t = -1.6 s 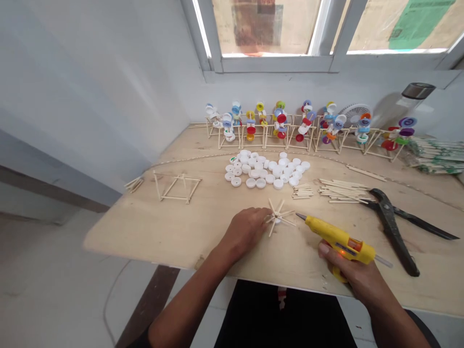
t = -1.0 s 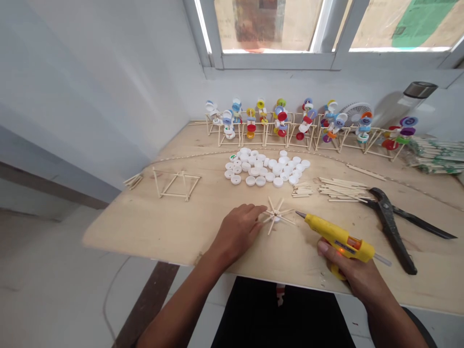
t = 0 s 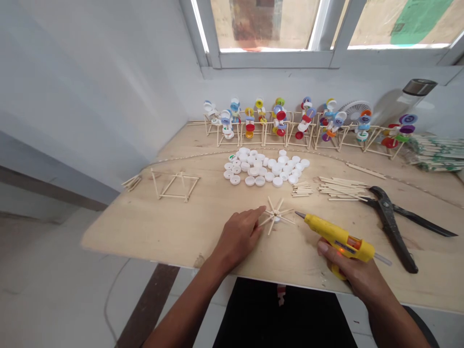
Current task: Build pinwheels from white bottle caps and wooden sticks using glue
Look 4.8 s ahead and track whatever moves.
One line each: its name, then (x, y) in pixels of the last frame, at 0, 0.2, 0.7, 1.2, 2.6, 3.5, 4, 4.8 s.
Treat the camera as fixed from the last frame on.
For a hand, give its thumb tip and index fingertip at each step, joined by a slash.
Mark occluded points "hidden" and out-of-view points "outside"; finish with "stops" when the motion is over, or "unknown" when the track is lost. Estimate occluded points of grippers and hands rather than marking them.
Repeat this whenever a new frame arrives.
yellow hot glue gun: (339, 240) (340, 240) (339, 240) (340, 240) (329, 227) (285, 213) stops
left hand: (259, 227)/(266, 210) (259, 227)/(268, 212) (259, 227)/(268, 216) (258, 226)/(268, 217) (265, 228)/(271, 227) (265, 222)/(270, 222) stops
right hand: (319, 243)/(322, 248) (319, 243)/(321, 249) (319, 243)/(322, 250) (319, 243)/(321, 248) (319, 232)/(323, 233) (282, 221)/(284, 221) stops

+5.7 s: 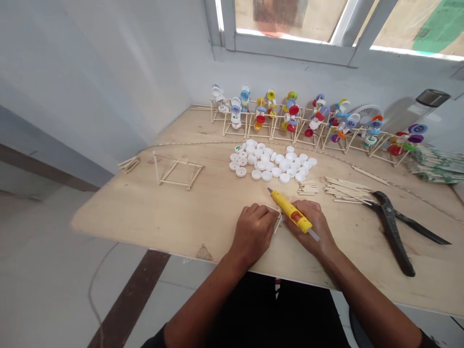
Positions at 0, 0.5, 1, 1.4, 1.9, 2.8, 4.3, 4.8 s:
yellow hot glue gun: (291, 212) (310, 203) (316, 202) (324, 201) (352, 232) (356, 252) (356, 252) (362, 248)
left hand: (272, 221)/(279, 217) (277, 228)/(280, 216) (281, 232)/(285, 218) (277, 231)/(280, 214) (272, 227)/(270, 230) (262, 216)/(263, 217) (303, 201)/(305, 205) (305, 218)/(299, 199)
right hand: (288, 218)/(290, 221) (299, 207)/(297, 205) (304, 204)/(301, 202) (311, 206)/(310, 201) (338, 235)/(333, 233) (345, 262)/(336, 256) (343, 261)/(336, 258) (345, 252)/(336, 252)

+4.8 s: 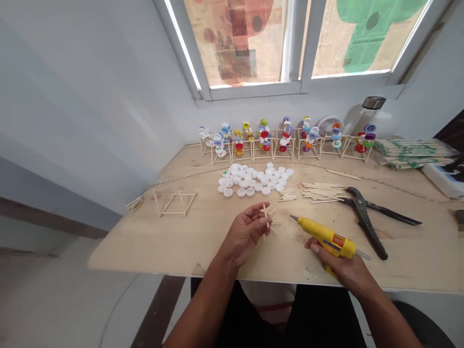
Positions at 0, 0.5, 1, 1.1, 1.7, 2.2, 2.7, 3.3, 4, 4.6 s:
yellow hot glue gun: (327, 238) (301, 231) (301, 231) (301, 232) (297, 235) (293, 251) stops
short wooden stick: (266, 217) (270, 232) (272, 238) (273, 239) (267, 242) (255, 231) stops
left hand: (269, 219)/(268, 205) (268, 230)/(265, 231) (275, 239)/(270, 238) (275, 242)/(271, 240) (266, 250)/(270, 244) (257, 234)/(260, 232) stops
right hand: (311, 243)/(309, 246) (285, 237)/(283, 238) (284, 237)/(285, 240) (284, 238)/(285, 239) (283, 241)/(284, 242) (282, 254)/(293, 263) stops

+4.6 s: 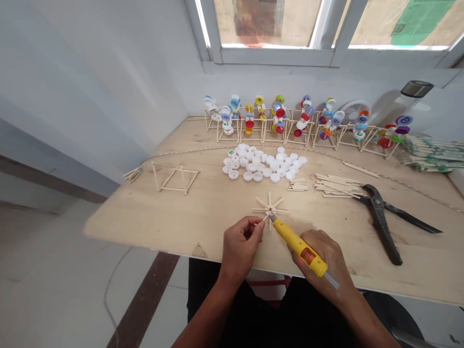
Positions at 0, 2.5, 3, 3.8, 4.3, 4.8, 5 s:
yellow hot glue gun: (300, 247) (332, 233) stops
left hand: (265, 224)/(266, 225) (261, 208)/(261, 209) stops
right hand: (294, 251)/(304, 260) (313, 236)/(318, 239) unknown

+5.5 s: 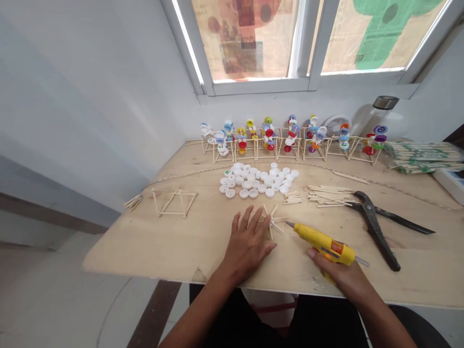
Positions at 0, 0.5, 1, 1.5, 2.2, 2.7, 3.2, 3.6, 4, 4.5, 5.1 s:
yellow hot glue gun: (325, 245) (326, 245) (325, 245) (324, 245) (312, 246) (303, 244) (301, 243) (299, 242) (298, 240) (299, 239) (305, 241)
left hand: (272, 242)/(272, 219) (275, 245)/(273, 221) (273, 242)/(271, 221) (251, 231)/(256, 228) (258, 240)/(259, 240) (259, 238)/(262, 238) stops
right hand: (309, 249)/(312, 249) (309, 249)/(312, 249) (309, 248)/(309, 247) (310, 250)/(315, 252) (301, 255)/(308, 260) (294, 251)/(309, 258) (293, 249)/(309, 255) (292, 249)/(306, 255) (291, 247)/(304, 253) (294, 246)/(305, 251) (299, 247)/(310, 253)

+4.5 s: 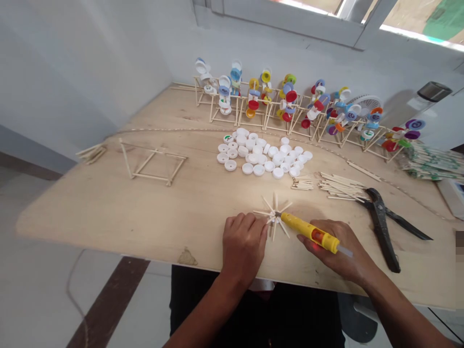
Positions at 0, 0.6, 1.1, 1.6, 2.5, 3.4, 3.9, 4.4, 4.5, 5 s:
yellow hot glue gun: (310, 233) (316, 236) (315, 240) (311, 239) (309, 236) (315, 237) (318, 233) (338, 258) (343, 264) hidden
right hand: (304, 240)/(315, 246) (309, 242)/(320, 250) (309, 246)/(321, 254) (304, 246)/(318, 254) (303, 242)/(314, 249) (311, 243)/(320, 251) (309, 240)/(323, 250) unknown

